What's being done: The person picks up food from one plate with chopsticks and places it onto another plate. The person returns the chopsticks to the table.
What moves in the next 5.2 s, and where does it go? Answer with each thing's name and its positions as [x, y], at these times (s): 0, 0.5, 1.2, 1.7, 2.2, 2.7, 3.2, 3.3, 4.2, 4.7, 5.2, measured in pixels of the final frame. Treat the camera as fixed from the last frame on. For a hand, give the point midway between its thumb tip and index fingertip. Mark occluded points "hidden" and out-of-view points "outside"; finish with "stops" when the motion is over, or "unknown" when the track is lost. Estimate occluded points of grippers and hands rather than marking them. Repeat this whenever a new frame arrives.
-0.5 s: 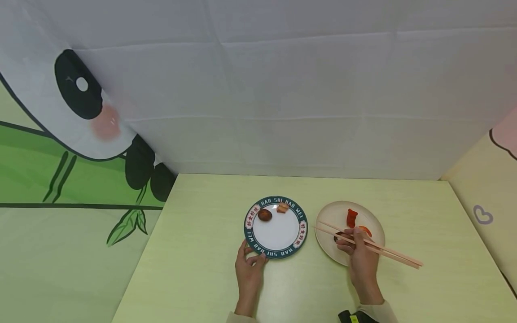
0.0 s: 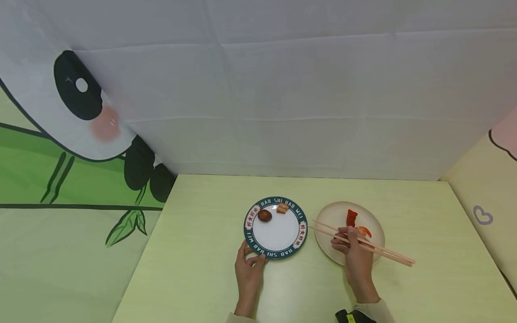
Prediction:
pair of wooden chopsticks: [363, 243] [358, 242] [353, 240] [350, 239] [347, 237] [342, 235] [339, 234] [338, 233] [332, 230] [329, 228] [325, 226]
right hand: [335, 226] [331, 225] [326, 224] [323, 223] [320, 223] [316, 221] [313, 219] [313, 219] [308, 217] [304, 215] [300, 213]

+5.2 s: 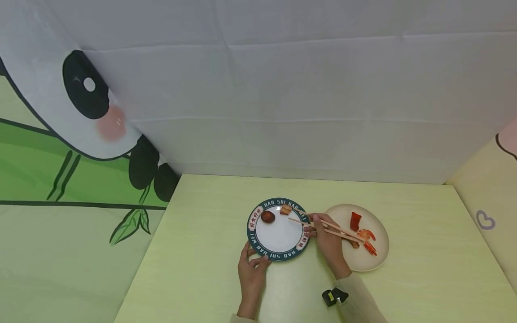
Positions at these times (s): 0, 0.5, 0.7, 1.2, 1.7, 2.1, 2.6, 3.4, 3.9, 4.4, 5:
pair of wooden chopsticks: [328, 228] [325, 226] [323, 225] [320, 224] [317, 223] [317, 222] [315, 222] [315, 224] [314, 224] [315, 225] [317, 227]
right hand: [304, 215] [301, 213] [300, 212] [297, 211] [295, 211] [293, 210] [293, 211] [292, 214] stops

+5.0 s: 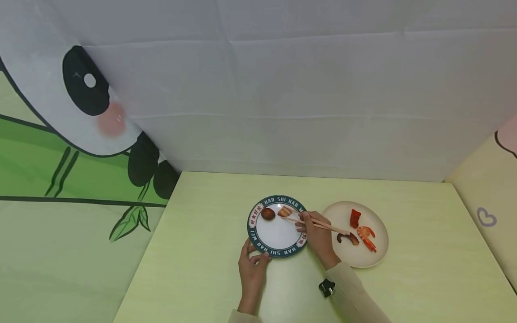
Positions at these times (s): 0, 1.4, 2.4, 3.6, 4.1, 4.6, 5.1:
pair of wooden chopsticks: [317, 224] [321, 228] [330, 232] [341, 237] [348, 239] [354, 242] [362, 243]
striped pork belly piece: [284, 213] [286, 217] [289, 220] [297, 220] [302, 221] [307, 221] [315, 220]
right hand: [293, 213] [299, 218] [308, 221] [319, 223] [324, 225] [330, 226] [337, 227]

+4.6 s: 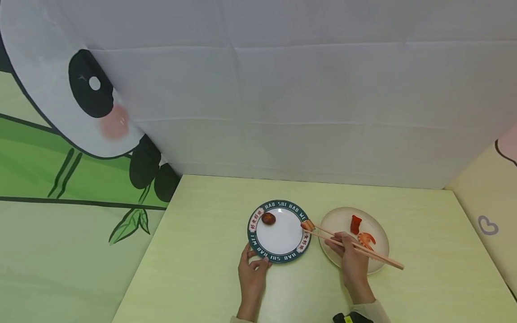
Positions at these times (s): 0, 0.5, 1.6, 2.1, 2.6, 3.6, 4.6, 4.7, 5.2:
pair of wooden chopsticks: [355, 248] [363, 250] [374, 253] [377, 254] [380, 256] [383, 258] [386, 260] stops
striped pork belly piece: [308, 226] [315, 225] [326, 226] [328, 227] [330, 227] [333, 229] [336, 230] stops
right hand: [330, 231] [338, 232] [349, 234] [352, 235] [353, 235] [356, 236] [359, 238] stops

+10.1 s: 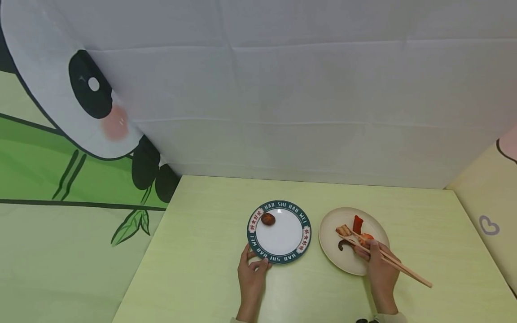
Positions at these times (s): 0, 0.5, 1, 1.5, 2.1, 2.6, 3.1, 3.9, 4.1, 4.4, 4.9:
pair of wooden chopsticks: [385, 258] [384, 258] [384, 258] [384, 258] [385, 259] [385, 260] [385, 262] [385, 263] [384, 263] [379, 262] [373, 260]
right hand: [361, 238] [360, 238] [360, 237] [360, 236] [361, 237] [361, 237] [361, 239] [361, 237] [359, 237] [354, 237] [346, 237]

